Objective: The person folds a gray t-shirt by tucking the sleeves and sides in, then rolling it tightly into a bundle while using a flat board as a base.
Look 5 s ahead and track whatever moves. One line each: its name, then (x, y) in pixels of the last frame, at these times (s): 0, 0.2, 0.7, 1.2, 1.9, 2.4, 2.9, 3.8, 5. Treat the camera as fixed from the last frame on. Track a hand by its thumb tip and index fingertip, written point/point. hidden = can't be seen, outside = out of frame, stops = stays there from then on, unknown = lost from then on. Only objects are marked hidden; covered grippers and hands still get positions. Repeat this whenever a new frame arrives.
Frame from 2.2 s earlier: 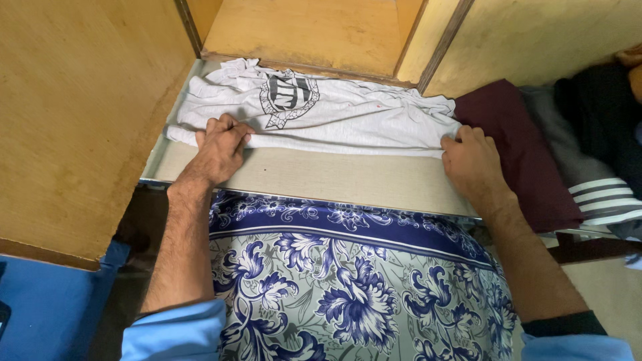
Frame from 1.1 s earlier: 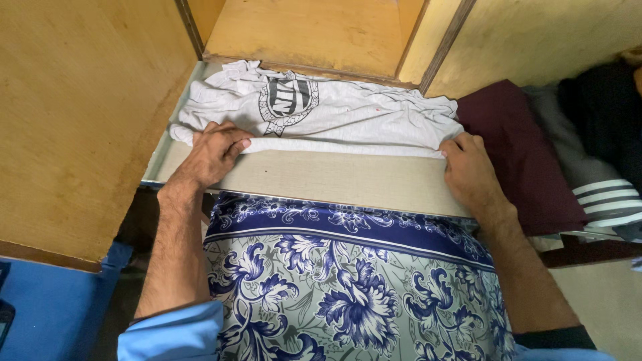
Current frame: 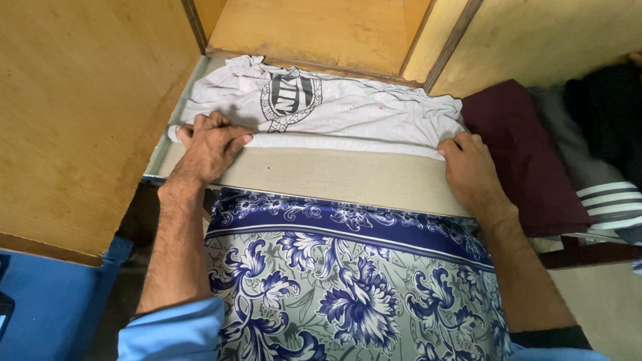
left hand: (248, 145)/(250, 135) (245, 150)/(252, 137) (234, 144)/(240, 135) (232, 140)/(235, 136) (232, 150)/(233, 135) (229, 149)/(233, 135) (234, 154)/(236, 133) (234, 155)/(234, 137) (239, 153)/(237, 134)
right hand: (447, 156)/(440, 150) (442, 150)/(440, 148) (438, 161)/(435, 150) (447, 153)/(434, 145) (451, 165)/(439, 150) (461, 163)/(444, 152) (439, 166)/(441, 155) (430, 161)/(431, 150) (426, 157)/(428, 154)

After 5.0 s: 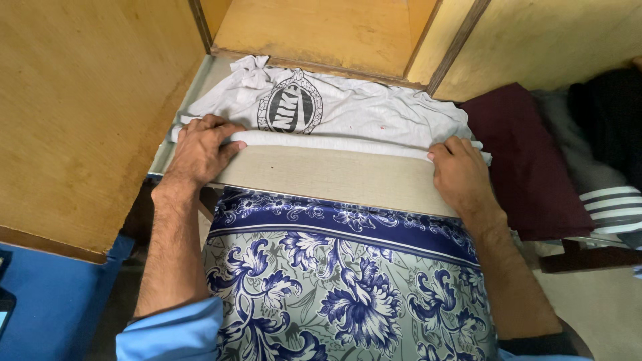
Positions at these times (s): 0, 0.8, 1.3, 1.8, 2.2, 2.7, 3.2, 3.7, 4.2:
left hand: (243, 150)/(242, 131) (232, 143)/(240, 130) (225, 140)/(235, 131) (236, 148)/(235, 134) (232, 138)/(237, 125) (237, 147)/(241, 132) (240, 151)/(239, 130) (231, 145)/(237, 134) (235, 148)/(235, 132)
right hand: (431, 158)/(432, 154) (427, 163)/(427, 151) (428, 160)/(424, 153) (434, 161)/(428, 159) (422, 168)/(424, 158) (431, 160)/(428, 156) (420, 165)/(423, 154) (423, 156)/(424, 154) (418, 164)/(422, 156)

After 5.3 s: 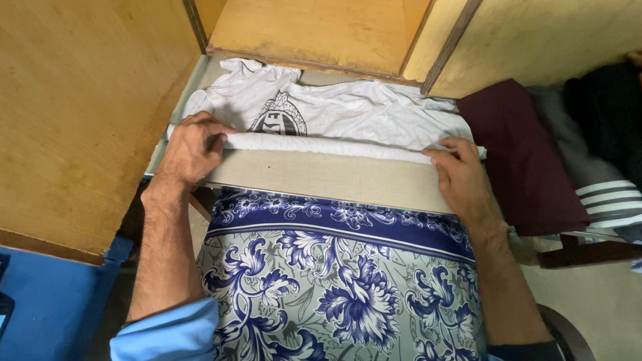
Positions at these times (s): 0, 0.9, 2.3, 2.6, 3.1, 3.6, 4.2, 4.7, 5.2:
left hand: (221, 145)/(233, 131) (230, 147)/(238, 130) (241, 148)/(240, 128) (239, 147)/(241, 128) (240, 143)/(240, 127) (239, 142)/(241, 129) (237, 143)/(240, 125) (229, 143)/(240, 133) (231, 142)/(246, 134)
right hand: (437, 163)/(426, 152) (441, 158)/(434, 147) (437, 156)/(435, 148) (440, 157)/(435, 150) (441, 156)/(438, 146) (437, 155)/(431, 128) (433, 148)/(437, 127) (443, 152)/(431, 146) (433, 151)/(437, 148)

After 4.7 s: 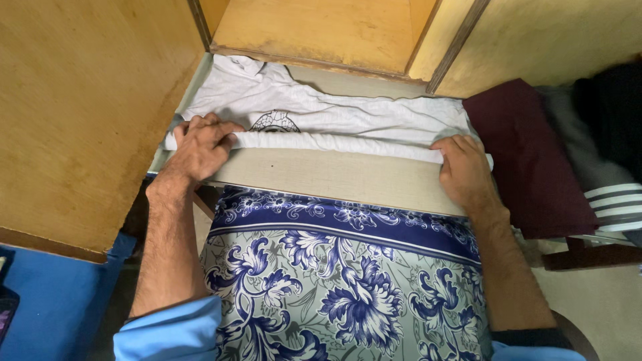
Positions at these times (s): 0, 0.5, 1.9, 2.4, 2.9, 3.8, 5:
left hand: (231, 142)/(242, 133) (234, 142)/(249, 134) (234, 149)/(240, 138) (231, 157)/(234, 135) (220, 143)/(227, 133) (228, 151)/(235, 137) (238, 141)/(238, 131)
right hand: (446, 155)/(434, 148) (436, 153)/(440, 150) (436, 146)/(443, 140) (435, 164)/(438, 151) (442, 151)/(441, 147) (438, 154)/(443, 152) (436, 156)/(437, 153)

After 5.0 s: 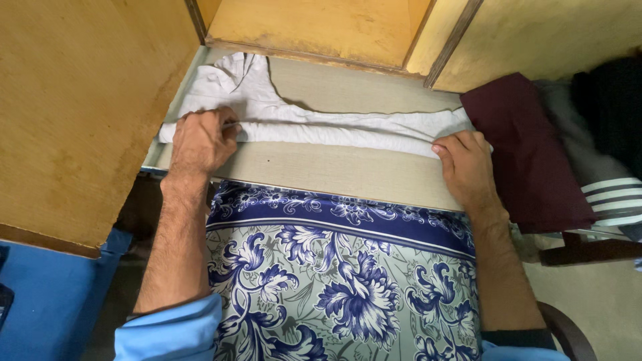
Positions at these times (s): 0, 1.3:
left hand: (234, 132)/(234, 122) (241, 147)/(243, 124)

